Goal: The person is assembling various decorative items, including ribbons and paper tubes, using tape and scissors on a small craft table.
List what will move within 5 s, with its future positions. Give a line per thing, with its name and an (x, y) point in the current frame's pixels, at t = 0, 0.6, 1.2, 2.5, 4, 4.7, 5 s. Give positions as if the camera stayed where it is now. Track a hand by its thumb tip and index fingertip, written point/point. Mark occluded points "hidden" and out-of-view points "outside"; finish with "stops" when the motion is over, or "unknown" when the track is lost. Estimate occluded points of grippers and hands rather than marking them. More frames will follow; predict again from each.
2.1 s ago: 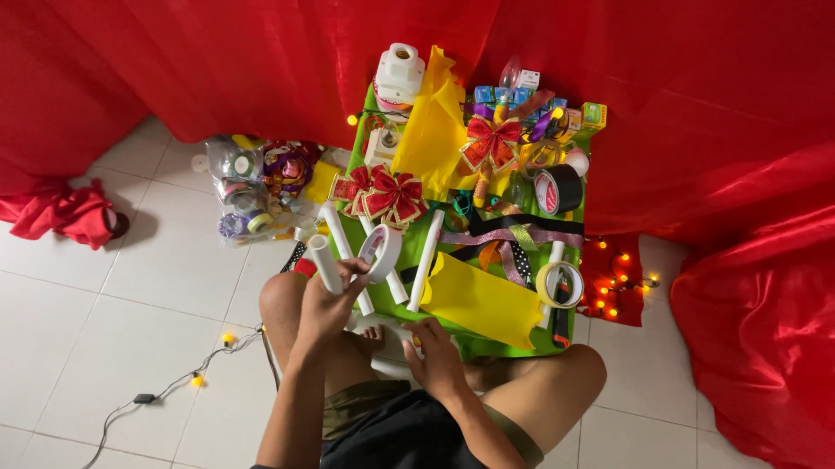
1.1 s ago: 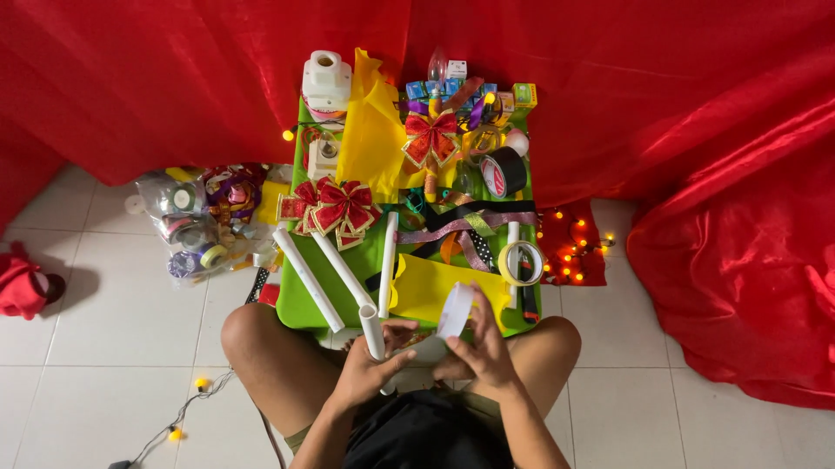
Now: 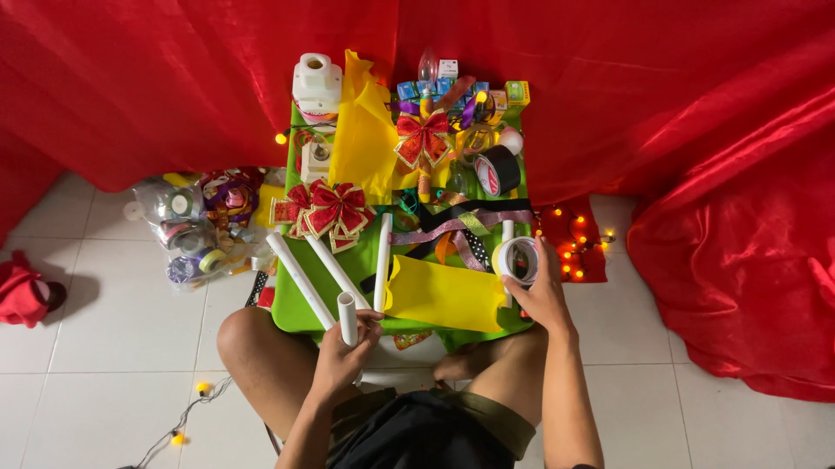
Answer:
white paper tube: (350, 328) (353, 334) (385, 328) (410, 319) (406, 325) (412, 341) (439, 323)
left hand: (378, 334)/(362, 346) (379, 332)/(370, 337) (397, 331)/(397, 305) (349, 321)/(341, 294) (385, 324)/(390, 297) (400, 339)/(398, 329) (414, 354)/(411, 321)
right hand: (505, 281)/(537, 239) (495, 303)/(524, 281) (402, 368)/(397, 347) (424, 357)/(419, 338) (432, 356)/(431, 337) (440, 364)/(437, 341) (458, 350)/(461, 332)

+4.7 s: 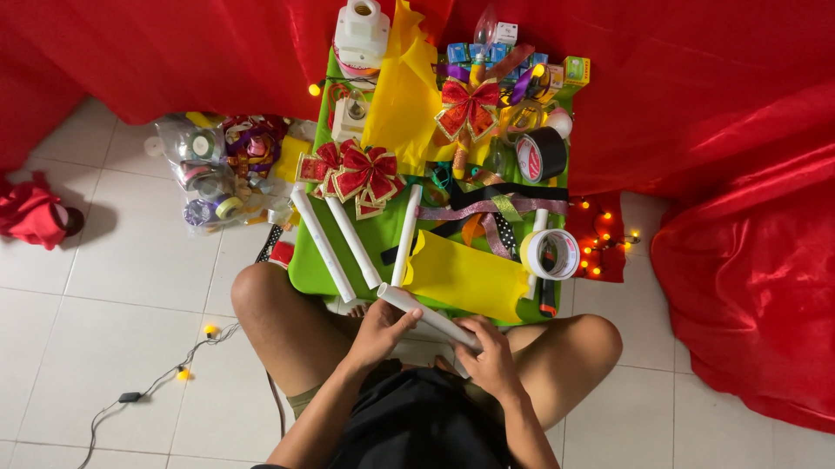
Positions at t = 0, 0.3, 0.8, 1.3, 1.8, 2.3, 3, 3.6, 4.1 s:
white paper tube: (429, 318) (459, 303) (458, 297) (454, 291) (421, 306) (417, 311) stops
left hand: (418, 314)/(416, 303) (431, 331)/(431, 297) (424, 311)/(419, 283) (429, 325)/(431, 292) (416, 330)/(437, 294) (415, 324)/(437, 307) (413, 326)/(432, 315) stops
right hand: (455, 344)/(455, 321) (475, 333)/(480, 315) (478, 325)/(474, 311) (474, 331)/(468, 311) (430, 351)/(439, 324) (427, 352)/(437, 326) (422, 353)/(431, 326) stops

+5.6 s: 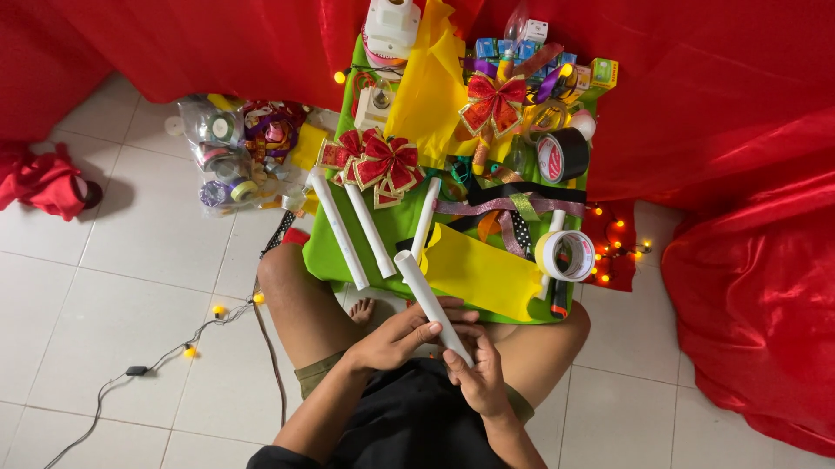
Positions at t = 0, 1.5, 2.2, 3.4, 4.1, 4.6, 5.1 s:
white paper tube: (433, 309) (434, 302) (430, 307) (434, 306) (479, 288) (647, 302) (636, 299)
left hand: (436, 324)/(460, 305) (438, 314)/(456, 302) (433, 326)/(454, 296) (424, 321)/(442, 286) (440, 318)/(424, 301) (500, 255)/(496, 240) (591, 247)/(589, 235)
right hand: (449, 354)/(448, 333) (447, 347)/(450, 327) (444, 350)/(445, 327) (449, 343)/(446, 321) (486, 324)/(478, 307) (631, 331)/(631, 319) (624, 328)/(622, 322)

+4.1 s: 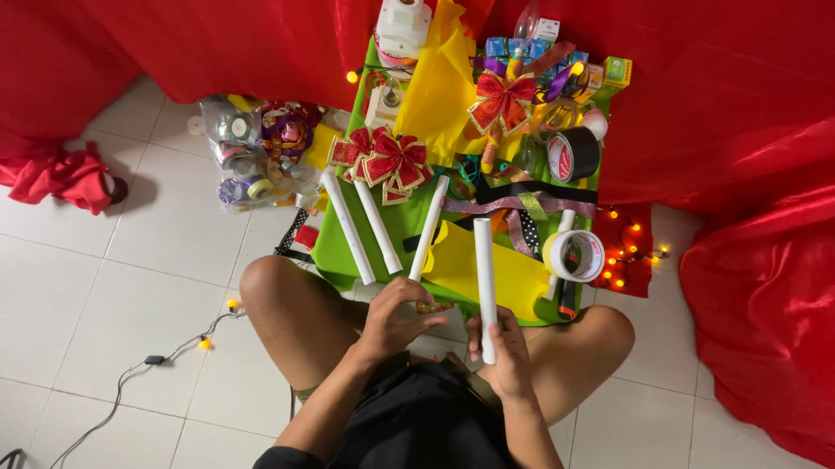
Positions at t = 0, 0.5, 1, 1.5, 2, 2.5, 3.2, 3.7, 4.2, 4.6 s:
white paper tube: (487, 290) (662, 309) (650, 307) (653, 312) (646, 310) (645, 307) (521, 293) (424, 294) (423, 301) (423, 303)
white tape roll: (577, 255) (577, 255) (591, 257) (584, 259) (583, 257) (586, 259) (594, 253) (571, 254) stops
left hand: (445, 320)/(430, 302) (509, 258)/(505, 243) (603, 252)/(601, 239) (591, 246)/(604, 240) (586, 246)/(604, 234) (590, 249)/(603, 240) (525, 316)/(540, 279) (429, 305)/(435, 282) (428, 313)/(435, 291) (429, 314)/(435, 293)
right hand: (493, 327)/(485, 310) (643, 339)/(644, 327) (637, 336)/(635, 329) (639, 340)/(638, 333) (635, 338)/(633, 330) (633, 336)/(631, 328) (522, 337)/(536, 312) (579, 260)/(582, 254) (566, 258)/(571, 255) (569, 260)/(575, 255)

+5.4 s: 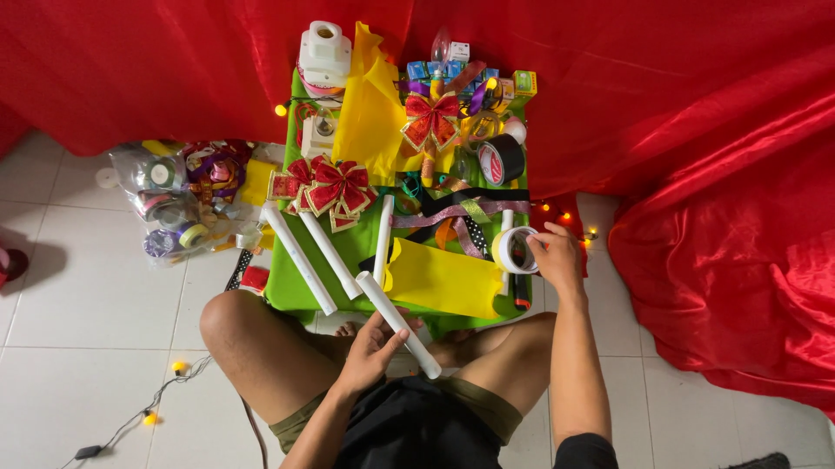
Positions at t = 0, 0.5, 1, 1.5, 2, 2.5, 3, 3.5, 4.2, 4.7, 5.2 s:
white paper tube: (398, 324) (399, 325) (400, 325) (399, 320) (392, 303) (405, 309) (421, 308) (439, 285) stops
white tape roll: (521, 249) (521, 249) (521, 248) (522, 248) (521, 247) (521, 247) (521, 247) (521, 247) (521, 247) (523, 249) (490, 286)
left hand: (405, 335)/(408, 313) (405, 335)/(408, 314) (406, 334)/(408, 314) (405, 330)/(407, 309) (409, 312)/(402, 292) (415, 324)/(413, 302) (421, 335)/(424, 309) (419, 348)/(421, 323) (422, 357)/(426, 331) (425, 355)/(429, 330) (433, 342)/(435, 313)
right hand: (532, 242)/(533, 239) (531, 245)/(533, 242) (533, 244)/(533, 242) (537, 238)/(540, 233) (424, 336)/(420, 326) (441, 334)/(424, 331) (453, 337)/(448, 323) (472, 310)/(474, 294) (478, 293)/(479, 278) (526, 280)/(524, 267) (503, 308)/(505, 285)

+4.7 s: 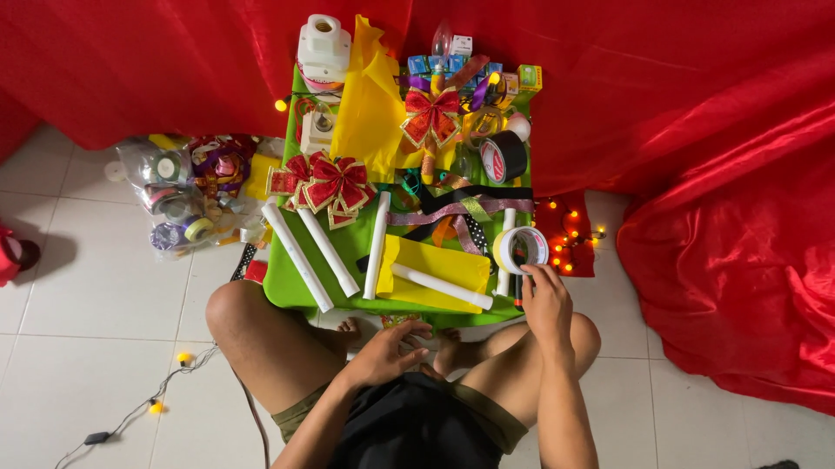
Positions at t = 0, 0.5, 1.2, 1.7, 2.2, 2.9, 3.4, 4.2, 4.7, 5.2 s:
white tape roll: (524, 250) (489, 288) (437, 327) (431, 313) stops
left hand: (423, 355)/(428, 330) (431, 343)/(433, 314) (416, 352)/(429, 328) (424, 333)/(411, 308) (414, 330)/(408, 317) (414, 332)/(412, 318) (411, 329)/(411, 316) (409, 327)/(408, 320) (418, 325)/(408, 316) (409, 326)/(407, 317)
right hand: (527, 281)/(526, 268) (502, 309)/(505, 287) (466, 332)/(461, 296) (439, 342)/(448, 321) stops

